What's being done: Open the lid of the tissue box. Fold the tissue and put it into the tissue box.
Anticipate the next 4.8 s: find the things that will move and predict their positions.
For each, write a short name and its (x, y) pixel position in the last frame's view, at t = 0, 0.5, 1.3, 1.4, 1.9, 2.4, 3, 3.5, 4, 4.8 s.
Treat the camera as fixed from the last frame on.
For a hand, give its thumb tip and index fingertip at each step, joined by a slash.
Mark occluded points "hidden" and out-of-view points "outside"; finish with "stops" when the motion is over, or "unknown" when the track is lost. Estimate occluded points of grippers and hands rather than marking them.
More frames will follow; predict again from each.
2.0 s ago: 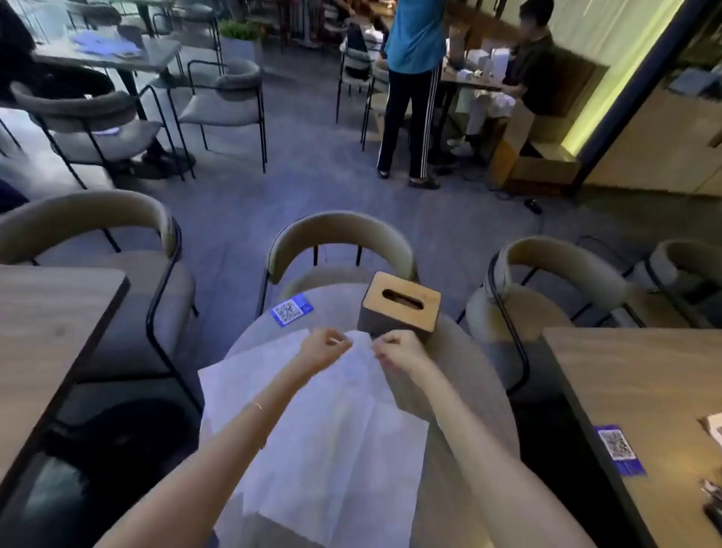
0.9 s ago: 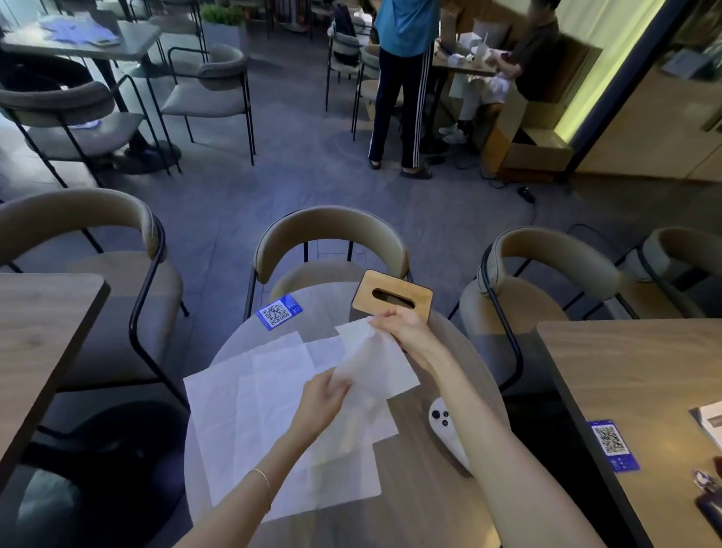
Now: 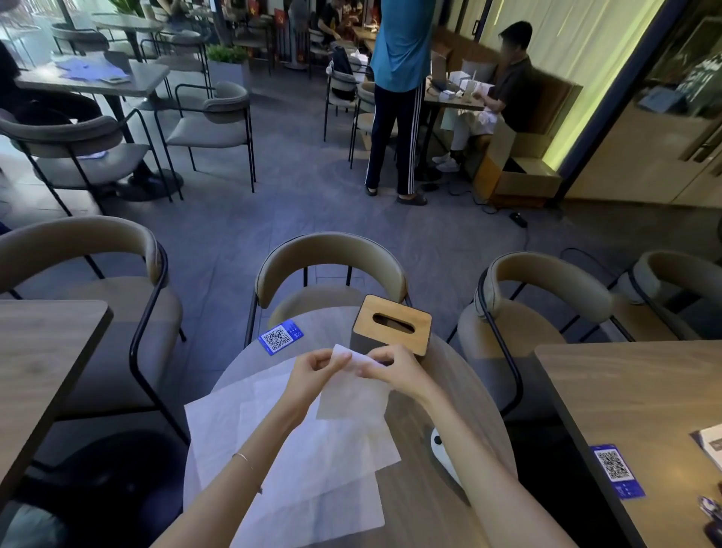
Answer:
wooden slotted lid: (393, 324) (393, 324) (398, 309) (407, 302) (479, 398) (460, 410) stops
white tissue sheet: (354, 385) (368, 388) (375, 384) (378, 383) (407, 397) (414, 379) (398, 327) (394, 334) (406, 332) (402, 340)
left hand: (349, 352)/(356, 362) (362, 355)/(347, 329) (372, 354)/(357, 314) (372, 353)/(356, 317) (403, 360)/(390, 339) (407, 345)/(393, 325) (386, 311)/(387, 299) (377, 326)/(380, 318) (332, 353)/(336, 347) (295, 426)/(292, 423)
right hand: (350, 367)/(357, 375) (379, 333)/(381, 334) (379, 325)/(385, 307) (386, 315)/(393, 299) (448, 393)/(460, 392) (450, 349)/(449, 365) (409, 326)/(422, 323) (402, 337)/(418, 334) (375, 333)/(371, 329) (367, 396)/(370, 396)

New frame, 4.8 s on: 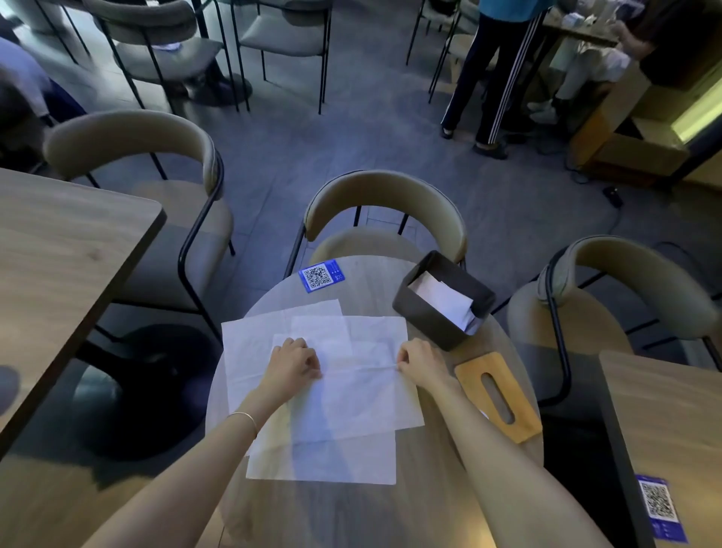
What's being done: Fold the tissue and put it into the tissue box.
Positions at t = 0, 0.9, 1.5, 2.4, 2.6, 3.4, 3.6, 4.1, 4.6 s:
white tissue sheet: (352, 375) (400, 320) (417, 289) (464, 280) (453, 290) (451, 295) (451, 309) stops
white tissue sheet: (324, 423) (324, 423) (324, 423) (324, 423) (324, 423) (324, 423) (324, 423) (315, 419) (399, 311)
left hand: (320, 369)/(316, 365) (409, 304)/(414, 303) (398, 264)/(392, 262) (455, 265)/(440, 238) (433, 282)/(440, 274) (407, 276)/(411, 261) (346, 350)/(314, 307) (343, 409)/(304, 340) (384, 332)/(372, 304)
right hand: (398, 359)/(400, 359) (426, 286)/(434, 287) (439, 279)/(439, 264) (469, 279)/(475, 281) (462, 298)/(468, 295) (439, 277)/(449, 262) (362, 314)/(353, 309) (331, 369)/(338, 369) (402, 285)/(405, 278)

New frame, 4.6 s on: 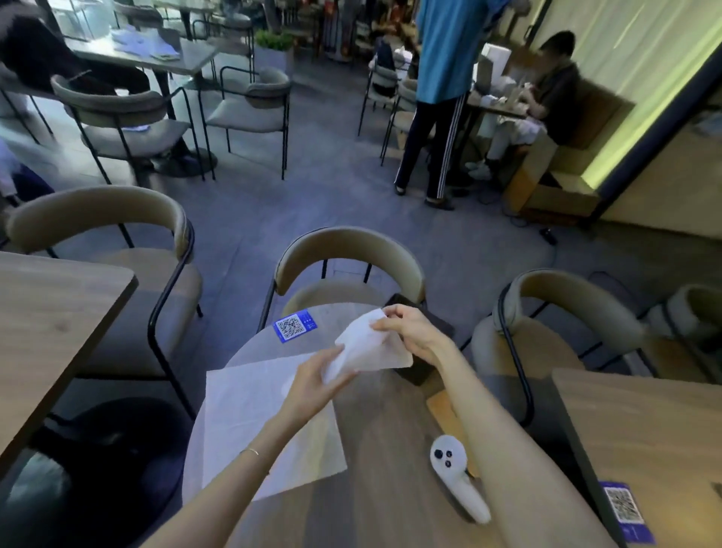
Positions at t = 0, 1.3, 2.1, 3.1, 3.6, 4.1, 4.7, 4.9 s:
white tissue sheet: (368, 347) (399, 324) (413, 337) stops
white tissue sheet: (269, 424) (269, 424) (269, 424) (277, 430) (308, 445) (310, 407) (363, 340) (378, 343)
left hand: (356, 368)/(343, 345) (391, 286)/(395, 293) (401, 326)/(409, 312) (297, 418)/(251, 382) (315, 446)/(297, 413) (304, 385)/(296, 401) (374, 333)/(376, 352) (371, 332)/(376, 340)
right hand: (368, 324)/(371, 319) (407, 318)/(409, 317) (422, 338)/(424, 340) (316, 388)/(308, 384) (351, 412)/(343, 398) (348, 379)/(353, 379) (378, 356)/(382, 357) (375, 369)/(382, 371)

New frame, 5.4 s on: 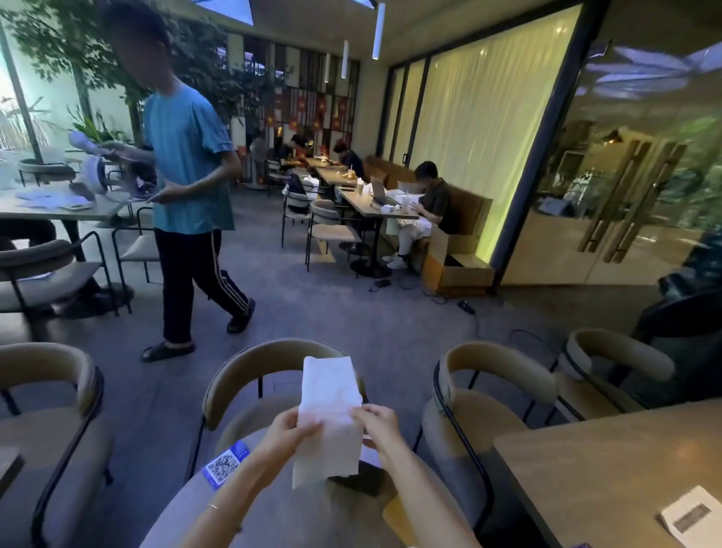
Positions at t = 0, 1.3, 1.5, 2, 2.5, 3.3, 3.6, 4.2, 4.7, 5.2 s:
white tissue sheet: (328, 420) (334, 446) (332, 453) (335, 460) (332, 424) (358, 413) (364, 410) (358, 412) (363, 424) (350, 441)
left hand: (330, 418)/(326, 413) (318, 443)/(321, 446) (316, 444)/(320, 444) (326, 437)/(323, 455) (322, 384)/(326, 382) (342, 374)/(353, 382) (351, 382)/(356, 387) (344, 384)/(350, 382) (350, 420)/(351, 401) (333, 438)/(333, 422)
right hand: (351, 415)/(352, 422) (357, 388)/(360, 402) (350, 398)/(354, 413) (346, 400)/(357, 391) (323, 422)/(332, 413) (356, 396)/(367, 396) (363, 389)/(374, 390) (368, 397)/(371, 389) (370, 420)/(379, 417) (374, 439)/(378, 434)

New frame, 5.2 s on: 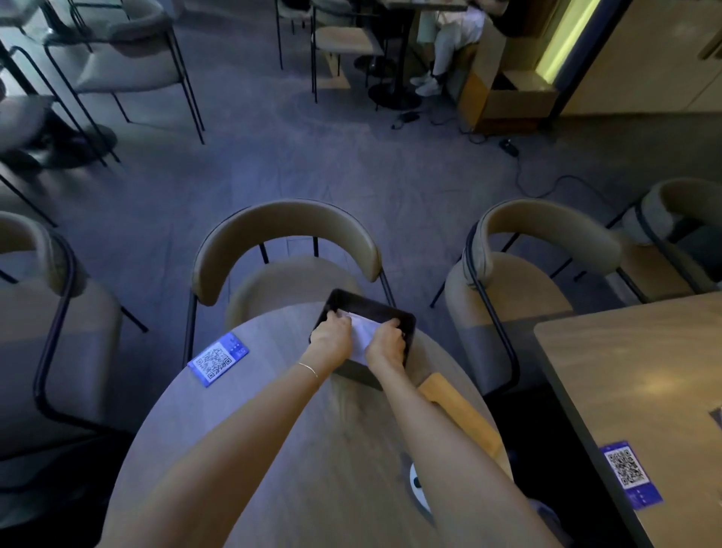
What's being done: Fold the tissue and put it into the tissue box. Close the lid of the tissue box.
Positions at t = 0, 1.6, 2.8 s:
wooden slotted lid: (456, 418) (442, 412) (310, 476)
white tissue sheet: (361, 334) (299, 470) hidden
left hand: (339, 335)/(340, 314) (432, 393)/(416, 380) (270, 478)/(251, 430)
right hand: (389, 336)/(394, 327) (470, 425)/(492, 415) (334, 478)/(352, 431)

